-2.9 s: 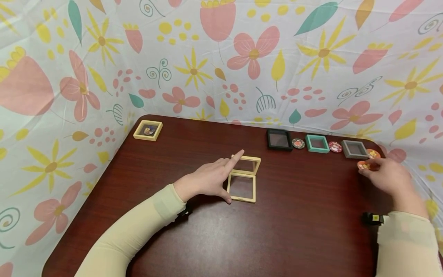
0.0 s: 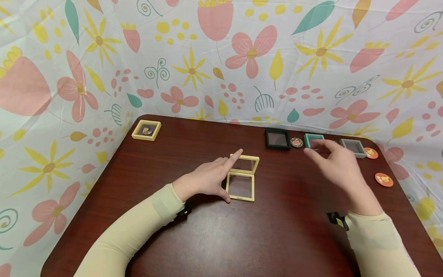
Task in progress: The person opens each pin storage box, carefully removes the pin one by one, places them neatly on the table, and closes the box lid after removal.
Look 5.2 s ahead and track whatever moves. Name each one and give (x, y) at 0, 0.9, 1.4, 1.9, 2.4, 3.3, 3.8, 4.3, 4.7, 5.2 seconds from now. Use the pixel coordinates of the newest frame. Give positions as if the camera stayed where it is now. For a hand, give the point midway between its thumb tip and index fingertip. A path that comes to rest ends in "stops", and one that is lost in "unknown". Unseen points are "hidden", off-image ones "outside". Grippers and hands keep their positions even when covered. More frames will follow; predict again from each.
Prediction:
left hand: (244, 177) (244, 177) (245, 177) (246, 178) (246, 180) (242, 185) stops
right hand: (315, 147) (261, 157) (259, 160) (258, 167) (256, 177) (253, 187) stops

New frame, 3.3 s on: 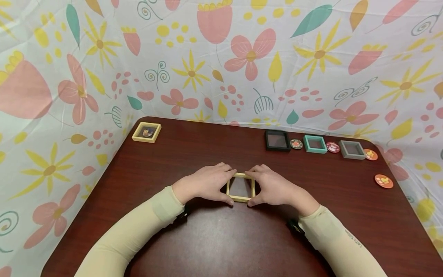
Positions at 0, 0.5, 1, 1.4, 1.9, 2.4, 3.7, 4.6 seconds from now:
left hand: (242, 187) (242, 187) (242, 188) (242, 188) (242, 188) (242, 189) (169, 124) (155, 133)

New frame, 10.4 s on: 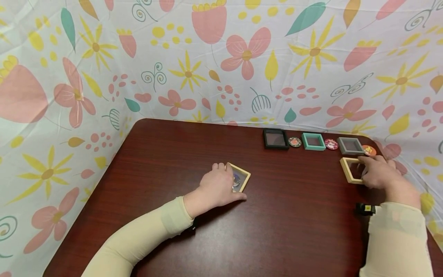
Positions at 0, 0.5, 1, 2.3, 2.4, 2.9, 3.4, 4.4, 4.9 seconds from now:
yellow pin storage box: (236, 178) (237, 179) (236, 181) (240, 187) (239, 187) (240, 188) stops
dark blue round pin: (236, 181) (236, 181) (235, 183) (239, 187) (239, 187) (240, 188) stops
left hand: (243, 182) (243, 187) (239, 188) (236, 195) (236, 195) (237, 195) (239, 186) (239, 194) (239, 194)

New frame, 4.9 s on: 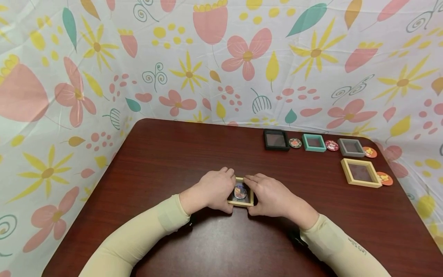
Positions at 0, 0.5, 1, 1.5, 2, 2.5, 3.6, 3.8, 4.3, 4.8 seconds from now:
left hand: (239, 194) (238, 194) (239, 193) (237, 195) (243, 184) stops
right hand: (254, 193) (254, 193) (254, 188) (255, 183) (258, 176) (261, 172) (266, 157) (264, 161) (250, 182) (247, 193)

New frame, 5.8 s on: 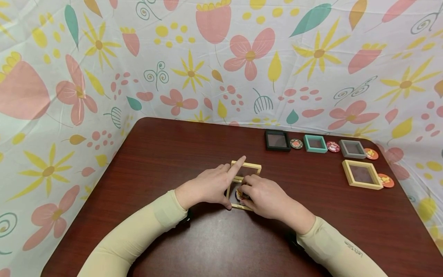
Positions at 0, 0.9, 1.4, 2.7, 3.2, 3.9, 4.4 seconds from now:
dark blue round pin: (240, 194) (241, 194) (247, 192) (304, 156) (321, 162) (331, 166) (334, 168)
right hand: (248, 197) (250, 198) (255, 195) (309, 158) (327, 163) (339, 168) (344, 168)

